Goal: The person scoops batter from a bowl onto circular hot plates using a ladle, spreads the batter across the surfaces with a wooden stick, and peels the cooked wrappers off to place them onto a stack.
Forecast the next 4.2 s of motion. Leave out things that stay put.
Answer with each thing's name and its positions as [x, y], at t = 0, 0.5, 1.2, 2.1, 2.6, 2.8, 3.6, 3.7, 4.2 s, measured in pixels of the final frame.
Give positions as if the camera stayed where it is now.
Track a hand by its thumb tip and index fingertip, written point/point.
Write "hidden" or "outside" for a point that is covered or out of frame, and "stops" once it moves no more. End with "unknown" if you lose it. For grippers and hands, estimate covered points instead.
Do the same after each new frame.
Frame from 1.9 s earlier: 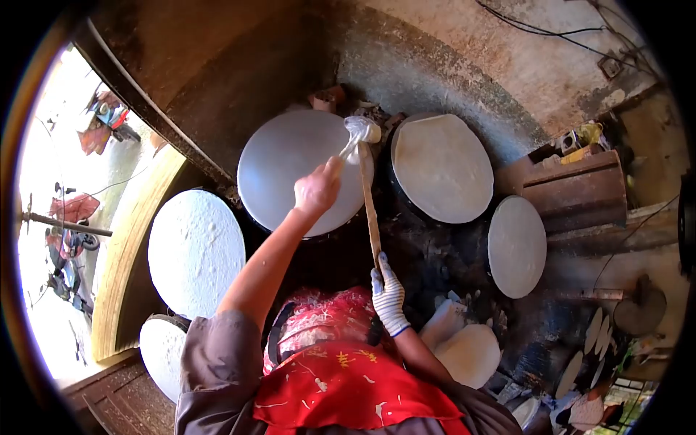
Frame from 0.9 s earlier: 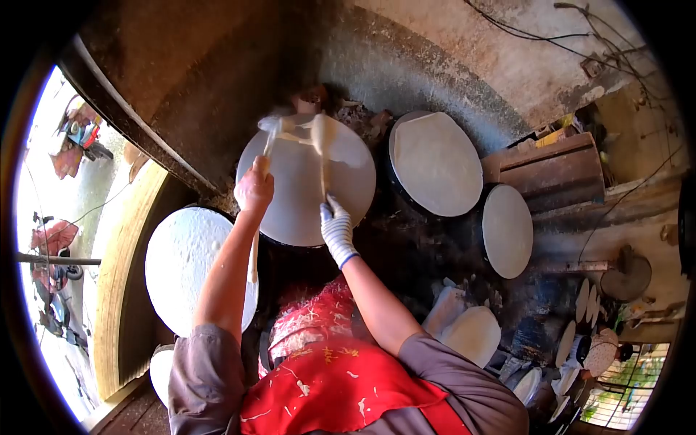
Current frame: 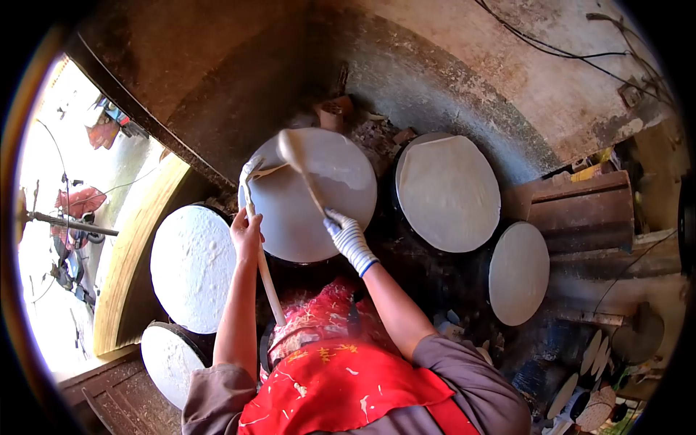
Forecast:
long-handled metal ladle: [250, 212] [252, 222] [243, 260] [246, 294] [263, 298] [263, 306] [238, 331] [242, 329] [276, 319]
flat wooden spreading stick: [309, 183] [305, 180] [326, 166] [318, 208] [332, 239] [344, 234] [315, 265] [289, 275] [366, 227]
left hand: [258, 216]/[253, 207] [259, 223]/[258, 218] [246, 262]/[247, 258] [250, 300]/[249, 292] [266, 301]/[267, 291] [263, 317]/[267, 299] [237, 339]/[247, 327] [241, 339]/[251, 327] [277, 327]/[283, 316]
right hand: [327, 221]/[327, 212] [335, 211]/[332, 203] [355, 191]/[351, 183] [358, 201]/[349, 195] [386, 253]/[380, 241] [373, 285]/[376, 262] [332, 302]/[327, 304] [322, 305]/[319, 309] [390, 263]/[385, 274]

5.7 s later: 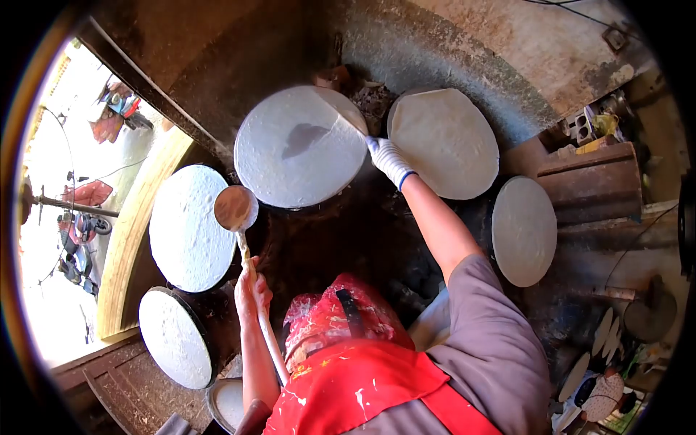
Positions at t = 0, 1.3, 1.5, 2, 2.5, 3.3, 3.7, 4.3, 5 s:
long-handled metal ladle: [247, 259] [242, 264] [250, 255] [251, 191] [284, 216] [205, 307] [210, 345] [224, 360] [234, 375]
flat wooden spreading stick: [345, 119] [350, 157] [329, 167] [333, 167] [316, 194] [295, 211] [186, 163] [135, 215] [210, 355]
thin round white wrapper: [191, 228] [191, 228] [191, 228] [191, 228] [191, 228] [191, 228] [191, 228] [196, 231] [285, 364]
left hand: [244, 269]/[255, 259] [239, 273]/[250, 264] [247, 263]/[258, 253] [252, 188]/[258, 190] [280, 193]/[288, 198] [203, 317]/[212, 301] [207, 353]/[217, 343] [230, 373]/[231, 360] [230, 384]/[238, 373]
right hand: [368, 142]/[373, 150] [365, 188]/[366, 176] [350, 202]/[350, 189] [373, 174]/[364, 166] [333, 220]/[327, 212] [328, 249]/[324, 231] [224, 194]/[229, 185] [154, 193]/[155, 189] [376, 378]/[367, 365]

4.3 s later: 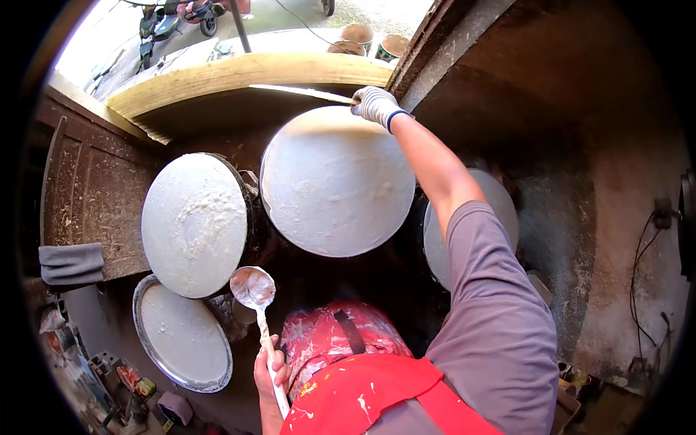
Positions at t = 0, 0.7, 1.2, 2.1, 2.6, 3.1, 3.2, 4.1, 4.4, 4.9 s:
long-handled metal ladle: [264, 332] [253, 344] [377, 421] [302, 406] [199, 357] [195, 391] [167, 424] [214, 382] [328, 302] [379, 231]
flat wooden spreading stick: [307, 92] [458, 433] outside [410, 407] [217, 373] [214, 403] [200, 424] [227, 381] [399, 311] [402, 258]
thin round white wrapper: [337, 182] [436, 432] outside outside hidden hidden hidden hidden hidden hidden
left hand: [261, 348]/[274, 338] [241, 349]/[258, 344] [374, 424]/[380, 417] [291, 408]/[307, 407] [197, 356]/[204, 359] [188, 391]/[196, 387] [160, 425]/[164, 416] [210, 382]/[218, 375] [324, 305]/[336, 297] [389, 233]/[388, 217]
right hand: [354, 111]/[355, 105] outside outside [373, 421]/[375, 417] [236, 393]/[240, 387] [254, 424]/[244, 412] outside/[238, 433] [288, 420]/[279, 402] [402, 376]/[413, 358] [392, 305]/[404, 288]

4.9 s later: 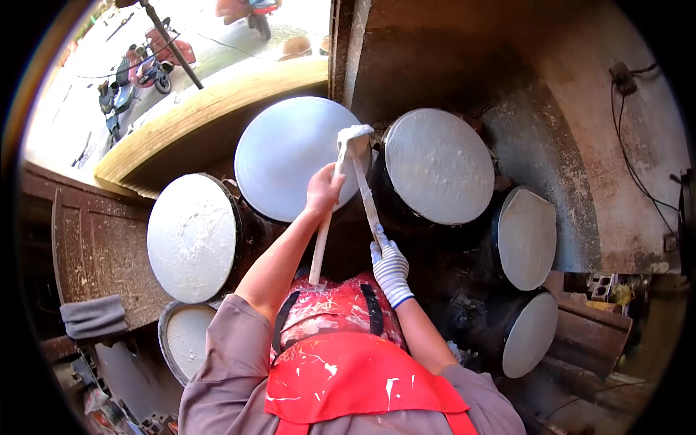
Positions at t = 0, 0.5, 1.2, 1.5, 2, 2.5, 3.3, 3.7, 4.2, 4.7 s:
long-handled metal ladle: [335, 179] [323, 139] [262, 133] [252, 145] [247, 165] [236, 174] [229, 211] [230, 224] [229, 236] [229, 236]
flat wooden spreading stick: [368, 199] [358, 189] [322, 139] [305, 139] [292, 145] [288, 155] [295, 150] [287, 137] [280, 148] [294, 174]
left hand: [343, 177]/[340, 166] [315, 158]/[317, 145] [263, 142]/[262, 129] [253, 154]/[249, 138] [251, 164]/[247, 154] [238, 171]/[240, 173] [230, 209]/[233, 206] [230, 223]/[235, 220] [228, 234]/[234, 230] [229, 235]/[233, 229]
right hand: [375, 248]/[380, 227] [338, 245]/[350, 233] [315, 180]/[326, 172] [302, 183]/[311, 172] [302, 184]/[308, 175] [314, 185]/[314, 177] [334, 169]/[329, 164] [331, 151]/[326, 147] [328, 153]/[321, 149] [341, 175]/[333, 170]

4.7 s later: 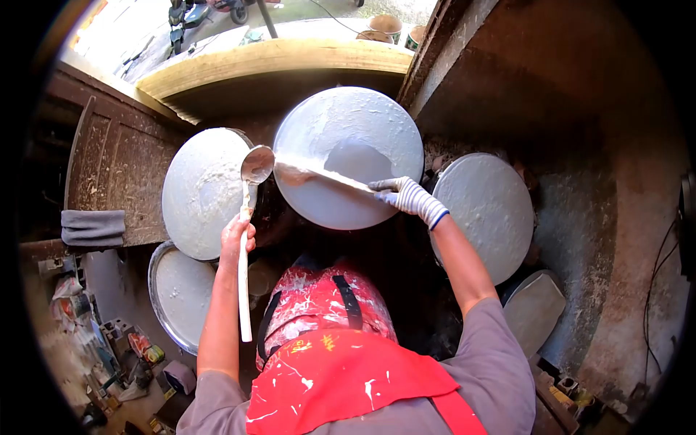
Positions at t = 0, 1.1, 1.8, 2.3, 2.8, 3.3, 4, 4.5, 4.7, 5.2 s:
long-handled metal ladle: [245, 217] [224, 268] [252, 290] [275, 311] [288, 313] [280, 300] [242, 279] [245, 276] stops
flat wooden spreading stick: [334, 176] [295, 229] [329, 239] [388, 230] [386, 235] [403, 235] [414, 182] [384, 198] [403, 191] [393, 216]
left hand: [245, 218]/[252, 211] [220, 281]/[235, 268] [249, 295]/[260, 288] [269, 314]/[285, 308] [286, 319]/[299, 309] [276, 304]/[291, 296] [238, 284]/[255, 276] stops
right hand: [382, 197]/[375, 188] [293, 252]/[289, 248] [335, 274]/[328, 277] [396, 264]/[386, 270] [407, 268]/[400, 275] [411, 271]/[403, 278] [403, 243]/[416, 227] [369, 237]/[379, 226] [383, 230]/[390, 219] [373, 255]/[385, 245]

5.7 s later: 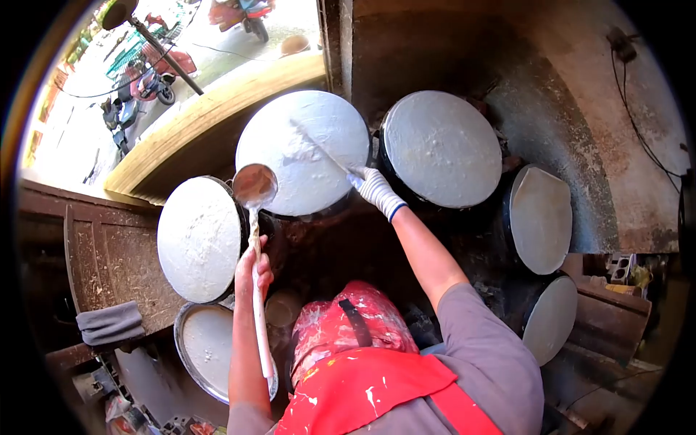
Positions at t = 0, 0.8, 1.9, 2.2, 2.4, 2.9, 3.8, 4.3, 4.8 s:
long-handled metal ladle: [254, 241] [269, 207] [162, 155] [178, 176] [221, 220] [411, 292] [374, 323] [389, 364] [409, 404]
flat wooden spreading stick: [325, 151] [292, 209] [288, 185] [296, 182] [438, 143] [568, 168] [605, 358] [431, 427] [446, 396]
thin round cream wrapper: [541, 220] [541, 220] [541, 220] [541, 220] [541, 220] [524, 226] [546, 334] [430, 394] [430, 394]
left hand: [249, 246]/[264, 237] [266, 182]/[278, 185] [155, 139]/[166, 128] [174, 168]/[187, 157] [212, 230]/[234, 219] [407, 304]/[408, 306] [367, 325]/[374, 328] [388, 364]/[392, 364] [406, 406]/[410, 403]
right hand: [350, 178]/[349, 170] [307, 243]/[307, 224] [310, 212]/[314, 201] [323, 216]/[330, 200] [423, 201]/[430, 199] [569, 198]/[574, 194] [580, 397]/[590, 392] outside [423, 417]/[433, 415]

